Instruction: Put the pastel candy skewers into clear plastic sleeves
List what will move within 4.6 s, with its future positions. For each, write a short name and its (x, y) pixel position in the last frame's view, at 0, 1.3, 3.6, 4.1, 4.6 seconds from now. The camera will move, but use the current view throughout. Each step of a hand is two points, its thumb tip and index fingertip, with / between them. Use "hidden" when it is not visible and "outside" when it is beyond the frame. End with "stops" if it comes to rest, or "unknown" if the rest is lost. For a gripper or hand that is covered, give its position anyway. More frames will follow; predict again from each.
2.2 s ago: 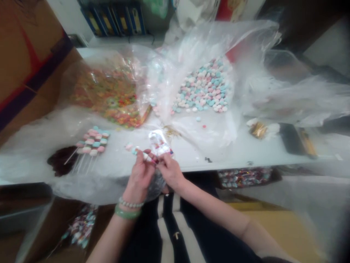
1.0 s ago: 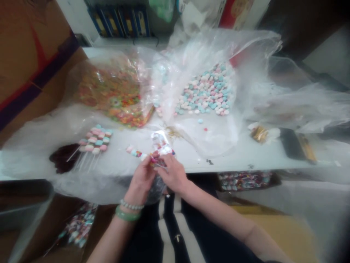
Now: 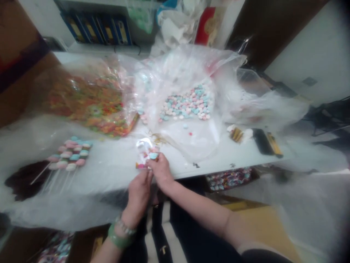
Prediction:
pastel candy skewer in clear sleeve: (151, 155) (146, 155) hidden hidden (99, 194)
left hand: (155, 173)/(151, 178) (146, 166)/(144, 173) unknown
right hand: (145, 162)/(149, 157) (147, 169)/(144, 170) unknown

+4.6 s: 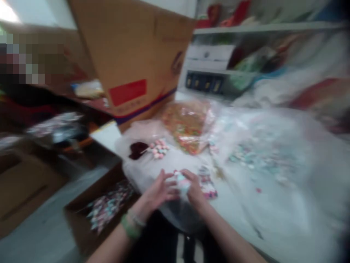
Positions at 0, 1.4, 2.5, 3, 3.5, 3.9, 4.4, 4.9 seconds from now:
clear plastic sleeve with colorful print: hidden (204, 180) (221, 177) (213, 176) (205, 175) (181, 169) (159, 170) (133, 169)
right hand: (180, 175)/(179, 183) (212, 182)/(211, 179) (225, 178)/(224, 179) unknown

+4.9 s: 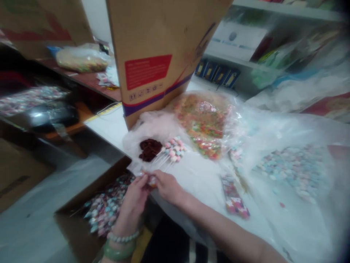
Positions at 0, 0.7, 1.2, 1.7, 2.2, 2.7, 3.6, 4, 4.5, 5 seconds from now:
clear plastic sleeve with colorful print: (147, 178) (133, 180) (142, 184) (187, 168) (208, 179) (186, 172) (197, 172) (205, 175) (207, 181) (204, 186)
pastel candy skewer: hidden hidden hidden (200, 183) (210, 191) (219, 195) (217, 191) (219, 192) (216, 195) (209, 194)
left hand: (150, 174)/(148, 175) (137, 179)/(137, 177) (145, 184)/(146, 181) (185, 166)/(187, 162) (211, 180)/(210, 178) (185, 171)/(186, 172) (195, 171)/(197, 170) (203, 174)/(203, 175) (211, 178)/(211, 179) (202, 178)/(208, 180)
right hand: (157, 179)/(149, 175) (158, 152)/(159, 150) unknown

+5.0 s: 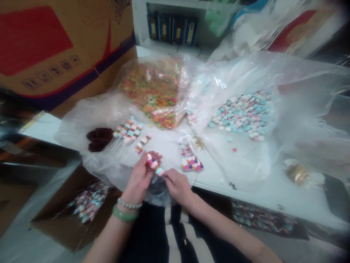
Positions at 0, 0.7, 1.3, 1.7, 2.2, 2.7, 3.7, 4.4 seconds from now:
clear plastic sleeve with colorful print: (150, 159) (154, 158) (153, 156) (151, 155) (158, 152) (156, 151) (152, 152) (176, 148)
pastel candy skewer: (155, 165) (158, 162) (157, 160) (156, 160) (160, 154) (157, 152) (153, 153) (175, 149)
left hand: (148, 153)/(154, 153) (153, 150)/(156, 154) (154, 149)/(155, 151) (150, 147)/(151, 150) (165, 154)/(165, 155) (167, 156)/(163, 156) (169, 159)/(170, 154) (171, 159)/(169, 162)
right hand: (166, 177)/(160, 177) (164, 173)/(164, 172) (164, 172)/(164, 172) (164, 172)/(165, 171) (168, 170)/(170, 169) (169, 167)/(167, 165) (164, 161)/(163, 166) (188, 149)/(187, 151)

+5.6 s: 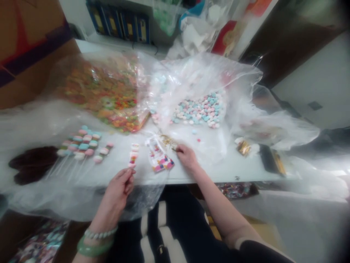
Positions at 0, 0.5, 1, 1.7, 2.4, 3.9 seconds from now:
clear plastic sleeve with colorful print: (133, 156) (136, 156) (135, 157) (148, 152) (140, 157) (152, 173)
pastel candy skewer: (133, 158) (135, 158) (135, 159) (148, 154) (139, 159) (152, 173)
gold twist tie: (174, 148) (177, 144) (176, 143) (151, 168) (142, 173) hidden
left hand: (134, 169)/(134, 172) (136, 169)/(135, 173) (136, 170)/(135, 174) (147, 169)/(146, 169) (140, 172)/(139, 173) (145, 179)/(146, 185)
right hand: (179, 152)/(175, 151) (180, 146)/(178, 147) (179, 143)/(177, 144) (153, 169)/(153, 169) (146, 179)/(144, 177) unknown

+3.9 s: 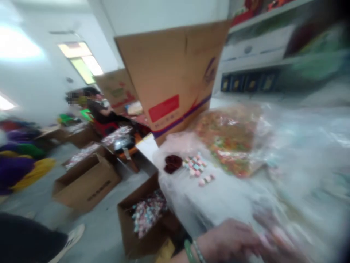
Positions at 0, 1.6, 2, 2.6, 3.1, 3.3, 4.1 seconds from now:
clear plastic sleeve with colorful print: hidden (277, 225) (266, 211) (282, 231) (246, 213) (229, 210) (201, 190)

